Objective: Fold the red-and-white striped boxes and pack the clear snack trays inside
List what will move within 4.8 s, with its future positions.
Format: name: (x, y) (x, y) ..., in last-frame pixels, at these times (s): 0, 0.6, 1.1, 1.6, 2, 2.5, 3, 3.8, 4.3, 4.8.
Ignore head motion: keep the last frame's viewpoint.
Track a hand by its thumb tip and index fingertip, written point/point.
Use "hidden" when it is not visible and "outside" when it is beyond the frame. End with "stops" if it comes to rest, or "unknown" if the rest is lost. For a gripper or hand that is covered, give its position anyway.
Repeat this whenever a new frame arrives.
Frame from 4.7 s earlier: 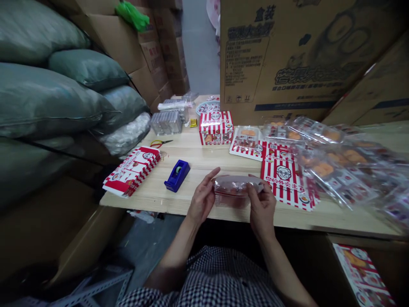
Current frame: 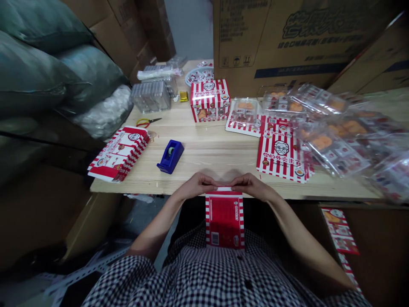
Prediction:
red-and-white striped box: (224, 219) (226, 221) (227, 223) (221, 199) (223, 171) (218, 176) (219, 173) (213, 169) (226, 171) (268, 188)
left hand: (219, 189)/(222, 187) (217, 199)/(227, 194) (218, 198)/(220, 191) (198, 174)/(199, 169) (165, 161)/(162, 166) (157, 167)/(160, 167) (160, 172)/(160, 174) (217, 170)/(203, 157) (216, 170)/(215, 160) (253, 191)/(256, 184)
right hand: (232, 190)/(227, 188) (239, 199)/(229, 189) (240, 201)/(233, 195) (235, 189)/(228, 180) (237, 178)/(232, 168) (229, 181)/(226, 174) (230, 177)/(225, 173) (226, 180)/(220, 168) (233, 174)/(232, 158) (318, 220)/(311, 192)

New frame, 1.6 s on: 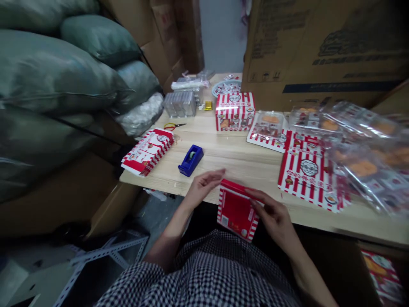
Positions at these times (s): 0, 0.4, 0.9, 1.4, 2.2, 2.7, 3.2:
red-and-white striped box: (238, 211) (243, 182) (237, 186) (239, 184) (233, 178) (246, 182) (294, 208)
left hand: (216, 181)/(218, 176) (185, 163)/(182, 168) (178, 168)/(180, 168) (180, 173)/(180, 175) (238, 180)/(224, 165) (236, 180)/(235, 169) (275, 208)/(279, 201)
right hand: (254, 202)/(247, 192) (257, 191)/(254, 181) (249, 193)/(247, 185) (250, 189)/(246, 184) (245, 192)/(242, 179) (254, 186)/(255, 170) (356, 257)/(346, 223)

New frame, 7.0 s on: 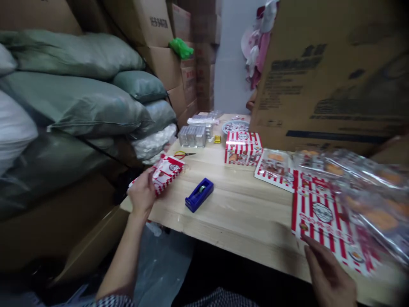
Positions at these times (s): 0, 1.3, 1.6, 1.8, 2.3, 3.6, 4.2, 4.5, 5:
red-and-white striped box: (158, 173) outside outside outside (275, 293) (261, 279) (268, 293) (276, 304) outside
right hand: (304, 251)/(305, 239) (341, 296)/(332, 253) (319, 287)/(307, 254) (317, 272)/(311, 245) (275, 254)/(278, 230) (261, 229)/(260, 226) (268, 245)/(263, 234) (268, 245)/(259, 234) (276, 250)/(269, 246)

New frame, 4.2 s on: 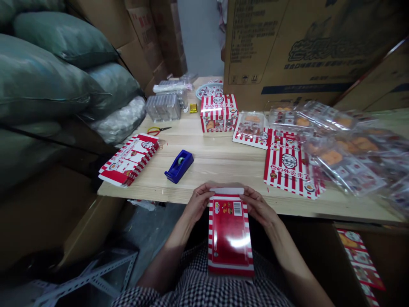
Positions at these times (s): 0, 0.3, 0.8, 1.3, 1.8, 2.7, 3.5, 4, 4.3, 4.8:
red-and-white striped box: (229, 231) (232, 234) (237, 236) (237, 233) (240, 241) (244, 240) (245, 239) (233, 231) (230, 229) (228, 230)
left hand: (217, 193)/(217, 190) (220, 196)/(225, 188) (226, 197)/(230, 195) (230, 191)/(231, 192) (230, 205)/(239, 199) (230, 206)/(238, 200) (234, 208)/(237, 200) (221, 197)/(224, 186) (218, 201)/(220, 191) (213, 191)/(216, 185)
right hand: (241, 196)/(238, 188) (241, 195)/(234, 189) (247, 198)/(242, 197) (243, 193)/(237, 191) (250, 202)/(241, 198) (255, 208)/(245, 204) (263, 212)/(255, 206) (253, 200)/(247, 196) (247, 202)/(241, 193) (242, 203)/(240, 188)

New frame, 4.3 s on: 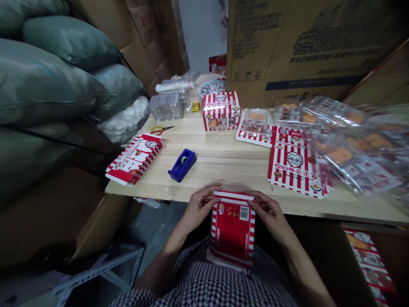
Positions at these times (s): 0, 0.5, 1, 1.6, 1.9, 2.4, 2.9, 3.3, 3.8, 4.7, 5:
red-and-white striped box: (232, 229) (230, 229) (229, 202) (229, 221) (227, 226) (228, 225) (229, 228) stops
left hand: (219, 200)/(222, 190) (215, 190)/(218, 184) (219, 198)/(220, 187) (219, 218)/(223, 206) (210, 192)/(211, 181) (216, 188)/(219, 185) (219, 190)/(224, 191) (220, 194)/(222, 193) (221, 197)/(226, 196) (224, 198)/(225, 200) (237, 197)/(232, 200)
right hand: (249, 202)/(243, 192) (244, 202)/(242, 187) (244, 204)/(241, 188) (245, 208)/(249, 187) (237, 202)/(238, 183) (246, 195)/(242, 192) (245, 195)/(244, 183) (242, 193)/(235, 190) (242, 197)/(237, 195) (245, 199)/(240, 196) (244, 200)/(240, 194)

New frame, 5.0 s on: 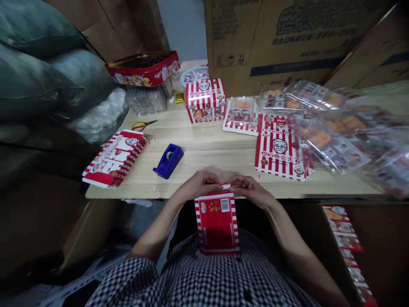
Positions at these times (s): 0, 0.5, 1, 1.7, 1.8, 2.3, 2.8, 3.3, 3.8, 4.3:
red-and-white striped box: (217, 222) (217, 222) (218, 223) (217, 224) (215, 212) (214, 209) (216, 210) (211, 210) (216, 207) (212, 222)
left hand: (224, 189)/(220, 193) (221, 189)/(220, 195) (204, 195)/(211, 185) (202, 201)/(210, 192) (201, 203)/(212, 192) (200, 208)/(210, 200) (200, 211)/(211, 202) (201, 203)/(209, 196) (202, 168)/(204, 163) (199, 183)/(203, 181)
right hand: (231, 191)/(227, 185) (231, 194)/(226, 182) (235, 195)/(231, 188) (236, 196)/(231, 190) (237, 196)/(231, 188) (226, 202)/(224, 196) (225, 203)/(219, 193) (224, 204)/(219, 198) (224, 165)/(220, 160) (225, 186)/(219, 180)

